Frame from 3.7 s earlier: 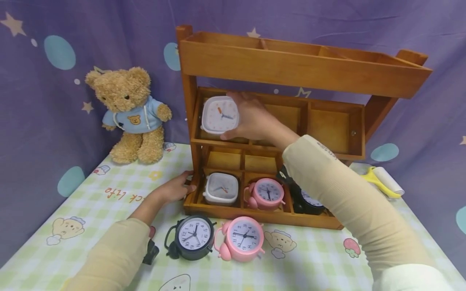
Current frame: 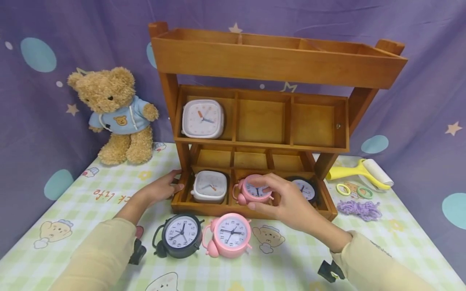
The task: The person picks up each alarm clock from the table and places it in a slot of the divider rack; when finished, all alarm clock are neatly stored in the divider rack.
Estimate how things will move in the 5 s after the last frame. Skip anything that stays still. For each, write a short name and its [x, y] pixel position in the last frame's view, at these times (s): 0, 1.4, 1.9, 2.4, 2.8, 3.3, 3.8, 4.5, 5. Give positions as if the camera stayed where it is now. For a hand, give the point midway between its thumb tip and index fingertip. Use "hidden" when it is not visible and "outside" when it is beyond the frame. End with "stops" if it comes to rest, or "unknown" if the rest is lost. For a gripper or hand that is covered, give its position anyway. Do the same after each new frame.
pink twin-bell alarm clock: [231, 234] [230, 234] [230, 234] [233, 232] [245, 219] [262, 191] [275, 148] [270, 118] [263, 117]
right hand: [243, 195] [229, 234] [226, 235] [229, 231] [243, 219] [261, 193] [273, 150] [266, 119] [260, 117]

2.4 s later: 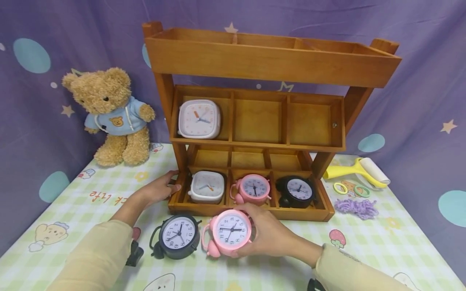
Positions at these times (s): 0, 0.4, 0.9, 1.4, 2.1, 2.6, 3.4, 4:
pink twin-bell alarm clock: [231, 232] [242, 219] [259, 191] [272, 148] [266, 117] [259, 116] stops
right hand: [226, 231] [240, 219] [257, 193] [270, 150] [263, 119] [256, 117] stops

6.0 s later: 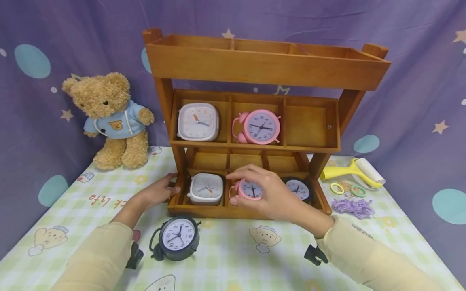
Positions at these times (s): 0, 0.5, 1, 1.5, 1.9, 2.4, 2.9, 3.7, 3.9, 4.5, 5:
black twin-bell alarm clock: [178, 238] [178, 238] [178, 238] [179, 237] [176, 237] [177, 238] [186, 233] [214, 215] [221, 208] [261, 177] [296, 154]
right hand: [224, 190] [202, 214] [190, 229] [178, 233] [169, 233] [169, 235] [178, 232] [204, 215] [212, 207] [250, 178] [287, 155]

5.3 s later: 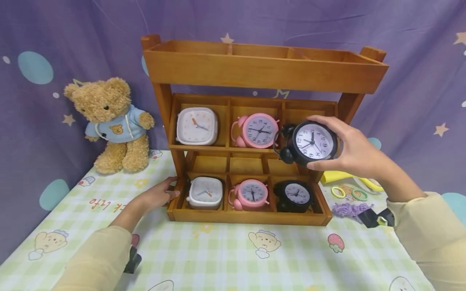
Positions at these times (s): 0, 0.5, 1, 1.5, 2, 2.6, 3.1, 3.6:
black twin-bell alarm clock: [312, 143] [323, 123] [318, 123] [310, 125] [310, 127] [311, 133] stops
right hand: [302, 142] [312, 122] [307, 123] [301, 124] [301, 126] [299, 124] [303, 126] [322, 137]

